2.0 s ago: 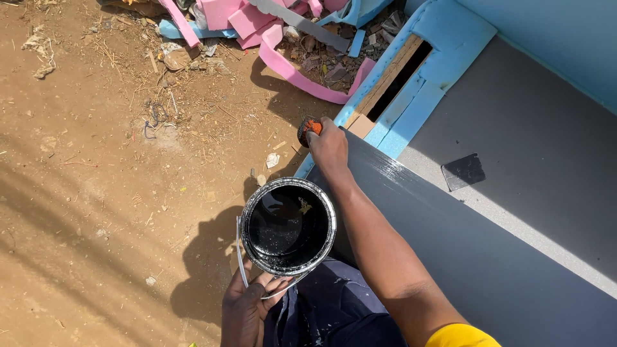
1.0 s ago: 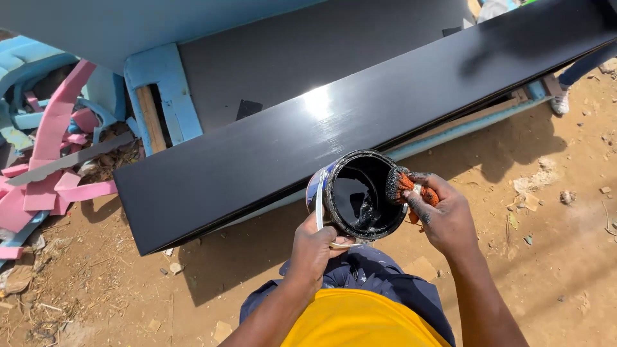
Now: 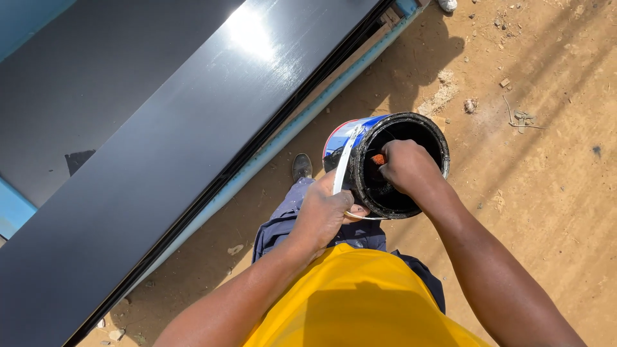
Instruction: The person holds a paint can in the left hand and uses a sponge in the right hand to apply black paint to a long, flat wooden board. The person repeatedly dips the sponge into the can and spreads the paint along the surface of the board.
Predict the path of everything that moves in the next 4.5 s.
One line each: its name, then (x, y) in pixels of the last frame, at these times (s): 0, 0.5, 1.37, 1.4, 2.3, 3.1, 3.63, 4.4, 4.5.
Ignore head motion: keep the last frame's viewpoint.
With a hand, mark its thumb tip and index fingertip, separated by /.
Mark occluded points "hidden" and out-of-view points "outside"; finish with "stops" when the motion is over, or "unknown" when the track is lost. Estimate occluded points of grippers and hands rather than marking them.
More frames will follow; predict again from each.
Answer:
blue can of black paint: (389, 165) (420, 48) outside outside outside outside outside outside outside
orange sponge with black tip: (379, 160) (435, 79) outside outside outside outside outside outside outside
left hand: (349, 199)/(347, 165) (383, 70)/(373, 56) outside outside outside outside outside outside outside
right hand: (385, 167)/(384, 163) (443, 69)/(436, 66) outside outside outside outside outside outside outside

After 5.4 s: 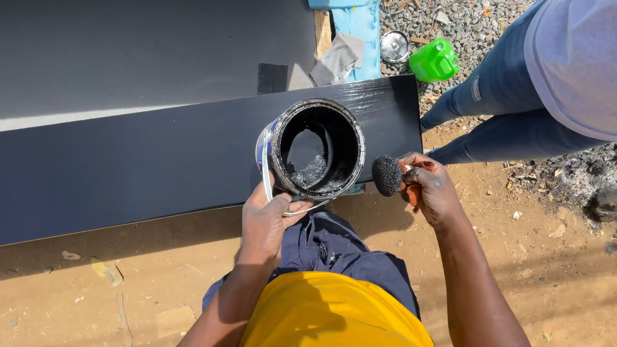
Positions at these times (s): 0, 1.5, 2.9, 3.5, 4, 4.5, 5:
blue can of black paint: (314, 150) (337, 147) (74, 212) outside outside outside outside
orange sponge with black tip: (395, 177) (373, 94) (133, 133) (3, 149) outside outside outside
left hand: (287, 201)/(269, 169) (322, 185)/(306, 170) (61, 269)/(68, 239) outside outside outside outside
right hand: (401, 175)/(397, 165) (377, 99)/(374, 95) (139, 137)/(131, 130) (10, 154)/(5, 148) outside outside outside

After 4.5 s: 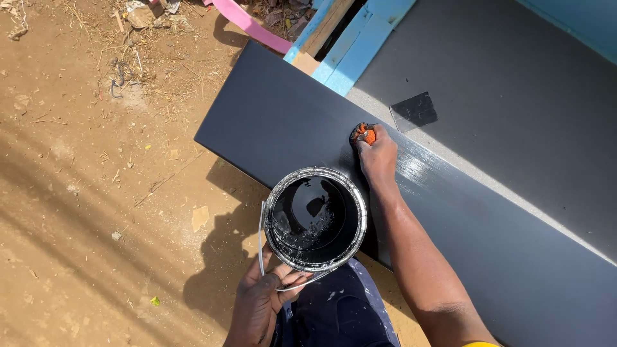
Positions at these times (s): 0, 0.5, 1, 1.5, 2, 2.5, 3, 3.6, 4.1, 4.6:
blue can of black paint: (314, 219) (208, 142) (132, 128) (151, 226) outside outside outside outside outside outside
orange sponge with black tip: (362, 135) (247, 62) (202, 63) (248, 268) outside outside outside outside outside outside
left hand: (280, 267)/(271, 239) (172, 183)/(174, 167) (91, 168)/(106, 154) (90, 269)/(126, 229) outside outside outside outside outside outside
right hand: (365, 144)/(365, 134) (246, 68)/(250, 63) (200, 64)/(207, 65) (248, 270)/(263, 275) outside outside outside outside outside outside

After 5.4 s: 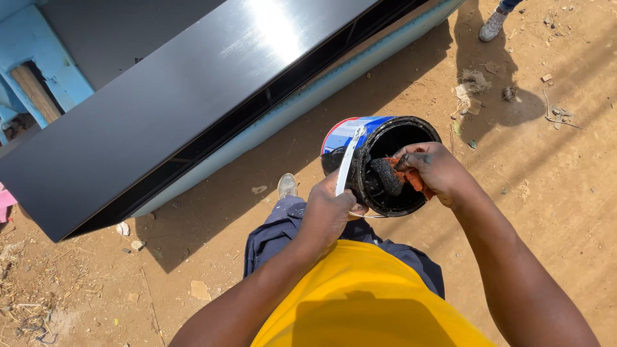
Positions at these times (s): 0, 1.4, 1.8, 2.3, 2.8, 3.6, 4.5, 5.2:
blue can of black paint: (384, 166) (508, 17) outside outside outside outside outside (490, 4)
orange sponge with black tip: (396, 176) (494, 71) (552, 25) outside outside outside outside outside
left hand: (351, 199)/(349, 164) (472, 39)/(460, 30) (538, 5)/(514, 1) outside outside outside outside (497, 27)/(474, 32)
right hand: (405, 163)/(395, 162) (505, 61)/(495, 60) (563, 18)/(551, 19) outside outside outside outside outside

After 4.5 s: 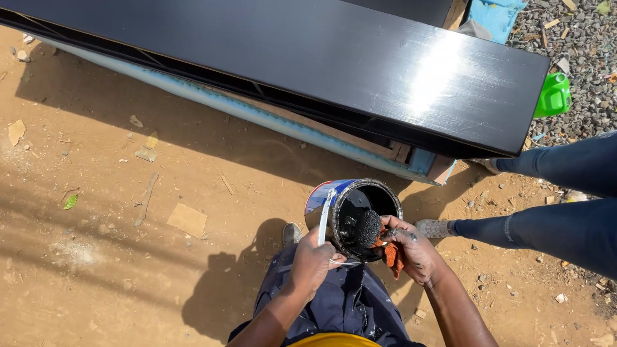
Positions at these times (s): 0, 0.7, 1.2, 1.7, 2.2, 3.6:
blue can of black paint: (357, 219) (306, 180) (319, 169) (325, 170) (317, 169) (313, 158)
orange sponge with black tip: (375, 234) (319, 187) (322, 169) (328, 170) (327, 166) (327, 126)
left hand: (331, 245)/(328, 225) (286, 202)/(287, 187) (300, 176)/(302, 166) (309, 169)/(309, 170) (303, 158)/(304, 161) (294, 107)/(299, 113)
right hand: (382, 239)/(371, 221) (326, 192)/(322, 182) (324, 167)/(323, 167) (328, 166)/(327, 172) (328, 166)/(327, 168) (330, 127)/(329, 120)

